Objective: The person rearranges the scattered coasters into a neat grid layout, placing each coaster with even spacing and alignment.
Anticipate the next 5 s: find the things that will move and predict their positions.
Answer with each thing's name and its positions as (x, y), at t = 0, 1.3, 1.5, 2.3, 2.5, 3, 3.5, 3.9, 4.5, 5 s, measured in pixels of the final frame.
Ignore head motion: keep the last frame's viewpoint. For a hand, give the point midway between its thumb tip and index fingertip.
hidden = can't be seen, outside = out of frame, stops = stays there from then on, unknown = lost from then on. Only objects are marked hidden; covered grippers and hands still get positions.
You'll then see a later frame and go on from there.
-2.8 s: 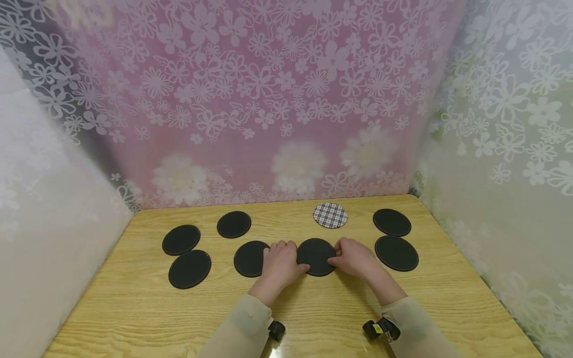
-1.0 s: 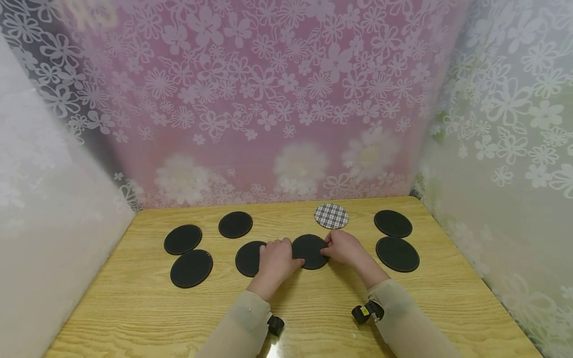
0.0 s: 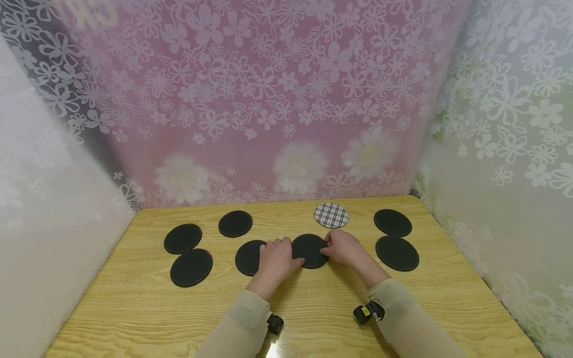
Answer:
left hand: (303, 255) (310, 222) (310, 219) (312, 219) (315, 220) (320, 220) (321, 221) (323, 222) stops
right hand: (329, 248) (341, 220) (342, 218) (350, 215) (352, 214) (354, 216) (353, 216) (352, 219) stops

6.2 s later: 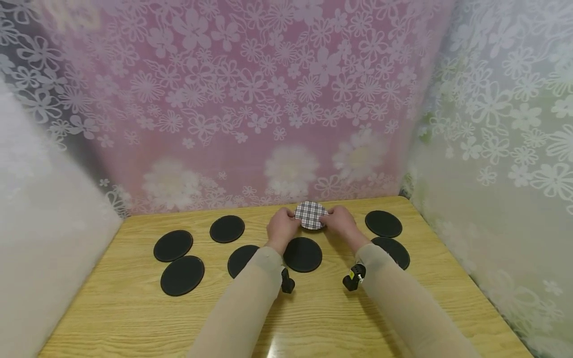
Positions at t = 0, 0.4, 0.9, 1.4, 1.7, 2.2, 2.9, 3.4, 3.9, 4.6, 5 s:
round plaid coaster: (312, 215) (304, 215) (296, 218) (294, 222) stops
left hand: (303, 218) (295, 219) (288, 223) (286, 226) (285, 227) (285, 229) (285, 229) (285, 229) (286, 224) (293, 222) (299, 223)
right hand: (328, 219) (321, 216) (314, 223) (314, 224) (313, 225) (313, 226) (313, 227) (313, 226) (315, 228) (321, 225) (328, 230)

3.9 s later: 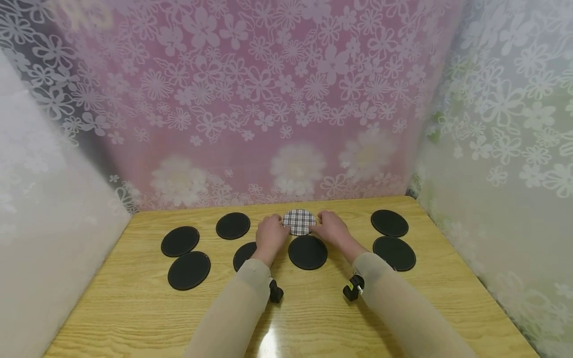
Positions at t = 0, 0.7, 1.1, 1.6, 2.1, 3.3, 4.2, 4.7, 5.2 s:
left hand: (291, 222) (298, 220) (304, 222) (314, 224) (327, 227) (355, 236) (373, 246) (376, 252) (377, 254)
right hand: (320, 227) (327, 224) (333, 229) (349, 234) (361, 236) (404, 247) (416, 251) (416, 254) (415, 259)

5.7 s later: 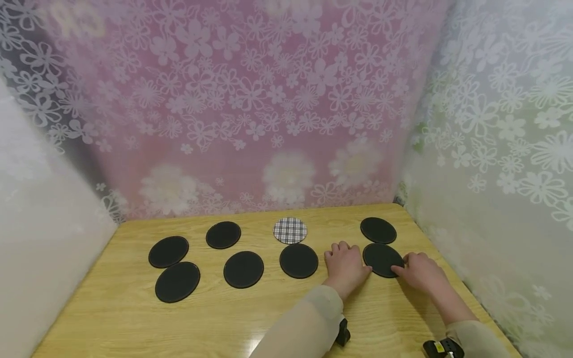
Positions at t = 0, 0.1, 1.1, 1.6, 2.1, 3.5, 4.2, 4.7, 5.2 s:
round black coaster: (384, 261) (384, 260) (383, 261) (377, 256) (356, 250) (335, 246) (336, 251) stops
left hand: (371, 262) (372, 262) (374, 261) (368, 256) (349, 248) (327, 250) (327, 255) stops
right hand: (404, 265) (403, 267) (403, 266) (397, 257) (377, 248) (355, 243) (355, 248) stops

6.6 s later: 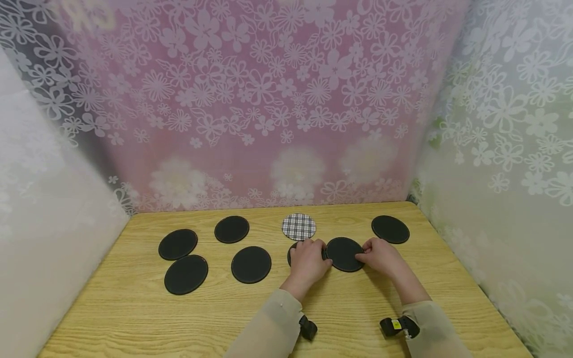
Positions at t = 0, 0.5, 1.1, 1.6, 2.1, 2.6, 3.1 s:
left hand: (334, 254) (335, 250) (337, 232) (343, 221) (353, 222) (360, 227) (365, 232)
right hand: (366, 253) (367, 250) (381, 241) (390, 233) (395, 227) (402, 224) (403, 227)

